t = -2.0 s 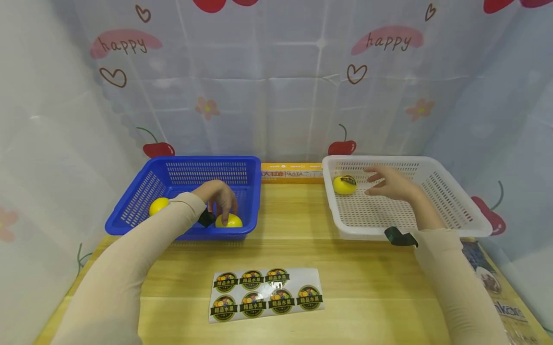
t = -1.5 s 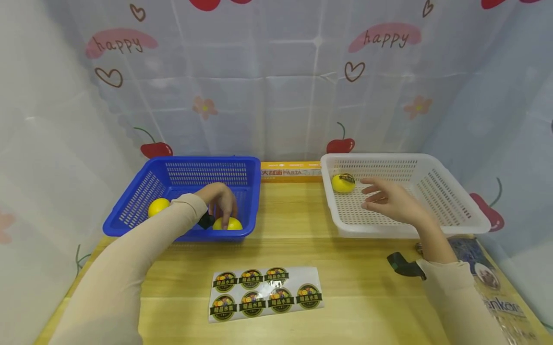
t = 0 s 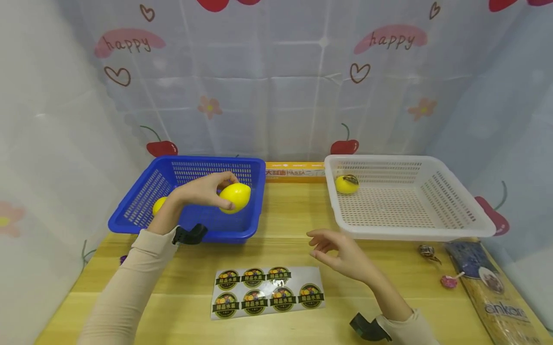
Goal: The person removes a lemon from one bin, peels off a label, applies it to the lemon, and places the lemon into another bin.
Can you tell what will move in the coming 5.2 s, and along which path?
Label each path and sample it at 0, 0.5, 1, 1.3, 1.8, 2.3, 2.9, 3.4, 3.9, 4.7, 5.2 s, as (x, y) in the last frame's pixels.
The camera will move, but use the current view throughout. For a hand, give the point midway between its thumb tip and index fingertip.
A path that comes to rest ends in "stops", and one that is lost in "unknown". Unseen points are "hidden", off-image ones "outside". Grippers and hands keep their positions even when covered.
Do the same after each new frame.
yellow lemon: (235, 197) (249, 247) (277, 264) (280, 259) (287, 242) (293, 239) (291, 234) (290, 230) (287, 226) stops
white sheet of round stickers: (268, 292) (268, 292) (268, 292) (268, 292) (273, 292) (279, 293) (284, 289) (287, 287) (288, 287) (291, 278) (285, 258)
round black and gold sticker: (279, 276) (279, 276) (279, 276) (279, 276) (282, 277) (289, 277) (291, 270) (293, 269) (293, 269) (298, 260) (299, 251)
left hand: (239, 199) (255, 249) (284, 268) (288, 262) (294, 245) (298, 238) (296, 231) (295, 228) (293, 227) (299, 239) (293, 253)
right hand: (312, 244) (311, 255) (312, 263) (312, 266) (314, 267) (320, 268) (325, 259) (328, 258) (328, 256) (335, 240) (331, 233)

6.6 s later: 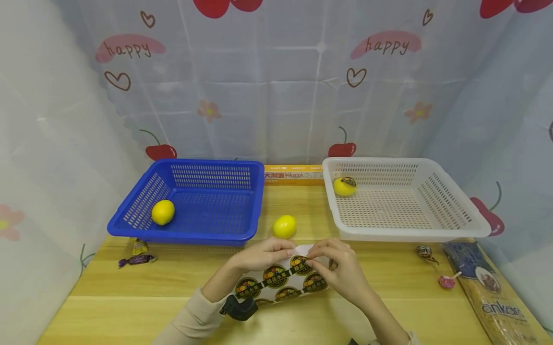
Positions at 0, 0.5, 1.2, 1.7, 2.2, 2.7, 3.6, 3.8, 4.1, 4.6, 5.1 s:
yellow lemon: (284, 227) (284, 227) (284, 227) (287, 228) (290, 225) (299, 224) stops
round black and gold sticker: (302, 265) (306, 267) (309, 264) (310, 263) (313, 252) (310, 231) (307, 225) stops
left hand: (295, 258) (296, 267) (290, 249) (296, 227) (296, 224) (299, 213) (307, 219) (306, 218) (306, 217) (306, 220) (302, 214)
right hand: (310, 263) (315, 268) (318, 265) (319, 263) (322, 253) (320, 233) (312, 226) (312, 226) (313, 224) (308, 218) (314, 214)

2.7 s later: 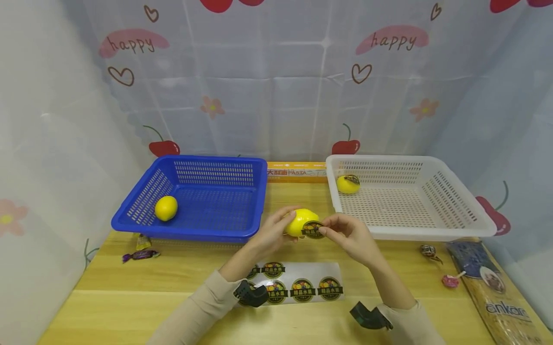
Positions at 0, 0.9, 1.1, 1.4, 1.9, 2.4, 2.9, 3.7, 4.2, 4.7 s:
yellow lemon: (302, 222) (301, 222) (300, 221) (302, 223) (302, 222) (302, 222) (304, 223) (302, 222) (304, 223) (345, 190)
round black and gold sticker: (313, 229) (310, 223) (310, 224) (309, 224) (306, 223) (306, 223) (305, 225) (305, 222) (307, 223) (350, 190)
left hand: (302, 210) (310, 217) (309, 216) (309, 215) (309, 218) (305, 212) (309, 216) (304, 215) (301, 211) (246, 191)
right hand: (323, 231) (315, 224) (315, 224) (316, 222) (311, 216) (317, 212) (309, 215) (313, 213) (306, 223) (344, 194)

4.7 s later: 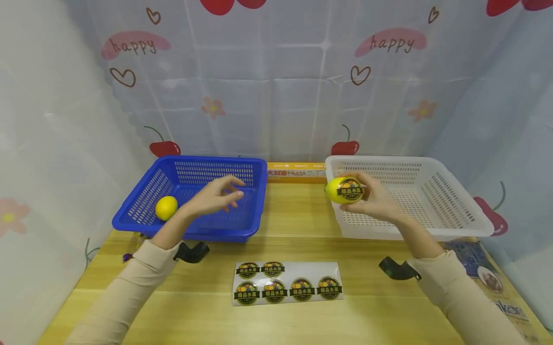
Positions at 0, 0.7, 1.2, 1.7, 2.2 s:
yellow lemon: (344, 190) (385, 162) (378, 172) (372, 179) (368, 184)
yellow lemon: (167, 208) (167, 208) (168, 206) (174, 204) (190, 190)
round black and gold sticker: (349, 190) (390, 159) (383, 169) (375, 175) (372, 180)
left hand: (246, 191) (173, 185) (178, 199) (184, 204) (199, 190)
right hand: (343, 193) (385, 165) (380, 174) (374, 182) (372, 185)

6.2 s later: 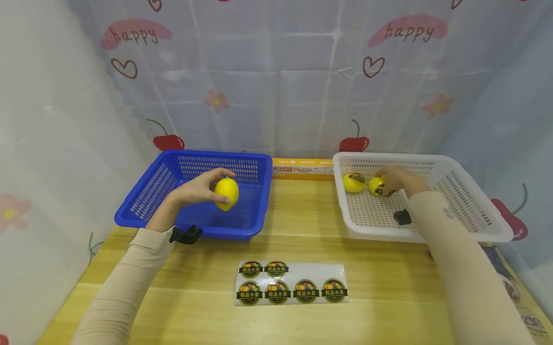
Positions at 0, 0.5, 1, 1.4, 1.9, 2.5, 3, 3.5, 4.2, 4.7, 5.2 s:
yellow lemon: (226, 194) (227, 194) (229, 193) (230, 194) (230, 194) (229, 194) (231, 195) (241, 197) (284, 262) (292, 249) (298, 236)
left hand: (235, 189) (235, 190) (237, 190) (238, 190) (238, 191) (237, 190) (239, 191) (248, 191) (296, 255) (302, 246) (306, 235)

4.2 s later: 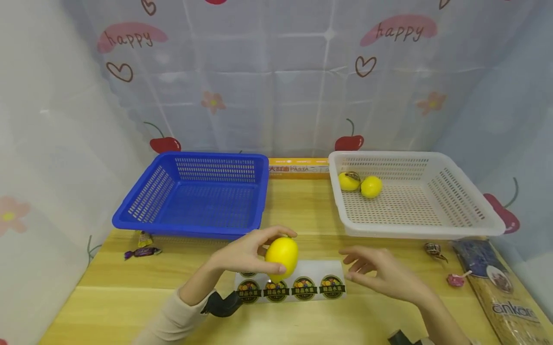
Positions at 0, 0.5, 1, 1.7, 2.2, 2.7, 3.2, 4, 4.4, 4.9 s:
yellow lemon: (282, 258) (290, 246) (296, 234) stops
white sheet of round stickers: (291, 282) (290, 281) (290, 282) (314, 281) (319, 285) (316, 270) (308, 284) (299, 287) (301, 285) (303, 281)
left hand: (293, 252) (299, 244) (303, 233) (303, 230) (302, 240) (302, 274) (307, 272) (307, 260) (307, 260) (308, 253)
right hand: (344, 262) (329, 263) (330, 258) (355, 262) (358, 263) (360, 251) (319, 270) (317, 269) (317, 268) (322, 272)

